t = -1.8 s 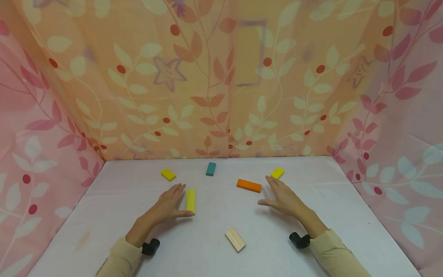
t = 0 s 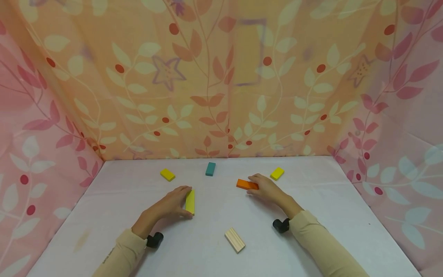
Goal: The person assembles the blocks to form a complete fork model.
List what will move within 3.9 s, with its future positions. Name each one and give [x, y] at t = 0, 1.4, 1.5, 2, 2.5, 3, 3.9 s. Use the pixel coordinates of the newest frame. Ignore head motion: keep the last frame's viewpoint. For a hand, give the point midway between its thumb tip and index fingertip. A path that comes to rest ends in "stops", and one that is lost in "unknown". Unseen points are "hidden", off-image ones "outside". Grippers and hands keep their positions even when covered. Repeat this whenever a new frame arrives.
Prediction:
long yellow block: [190, 202] [190, 202] [191, 202] [191, 202] [194, 202] [199, 200] [217, 199]
left hand: [191, 203] [191, 205] [191, 205] [192, 205] [196, 204] [201, 202] [219, 202]

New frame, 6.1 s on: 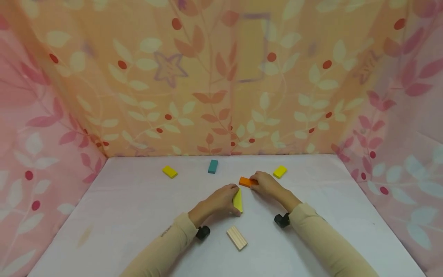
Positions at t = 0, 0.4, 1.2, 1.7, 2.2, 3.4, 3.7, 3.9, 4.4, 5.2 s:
long orange block: [250, 183] [250, 183] [250, 183] [250, 183] [249, 183] [241, 184] stops

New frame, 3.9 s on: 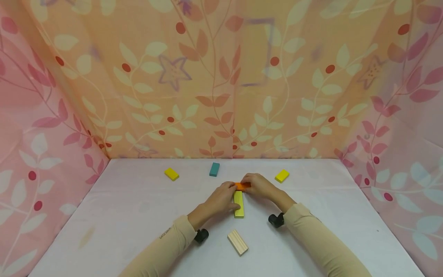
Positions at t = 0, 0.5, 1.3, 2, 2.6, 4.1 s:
right hand: [241, 189] [241, 189] [241, 191] [241, 191] [242, 191] [247, 212]

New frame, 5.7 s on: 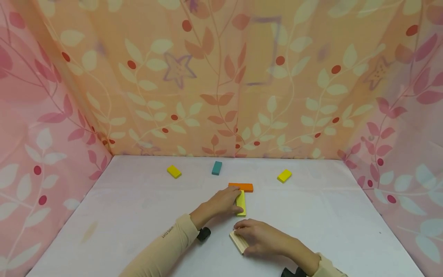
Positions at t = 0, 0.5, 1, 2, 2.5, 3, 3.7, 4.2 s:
plain wooden block: [239, 242] [240, 242] [240, 242] [240, 242] [240, 243] [240, 240] [241, 234] [243, 229]
right hand: [238, 246] [239, 247] [239, 247] [239, 248] [239, 248] [239, 246] [240, 240] [241, 235]

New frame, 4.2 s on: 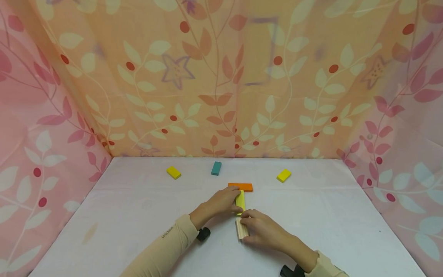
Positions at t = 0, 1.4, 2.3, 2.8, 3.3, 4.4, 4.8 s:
right hand: [241, 235] [240, 232] [240, 233] [241, 233] [241, 232] [242, 231] [244, 226]

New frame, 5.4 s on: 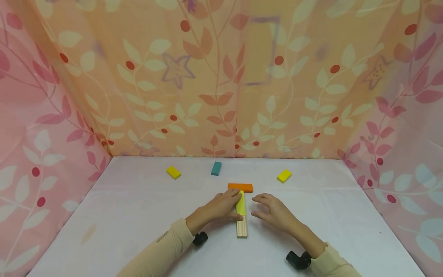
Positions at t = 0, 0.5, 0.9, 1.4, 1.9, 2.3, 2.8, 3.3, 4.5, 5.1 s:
right hand: [251, 208] [257, 200] [264, 191] [271, 183] [279, 177] [282, 176] [282, 176] [281, 177] [280, 177] [278, 176]

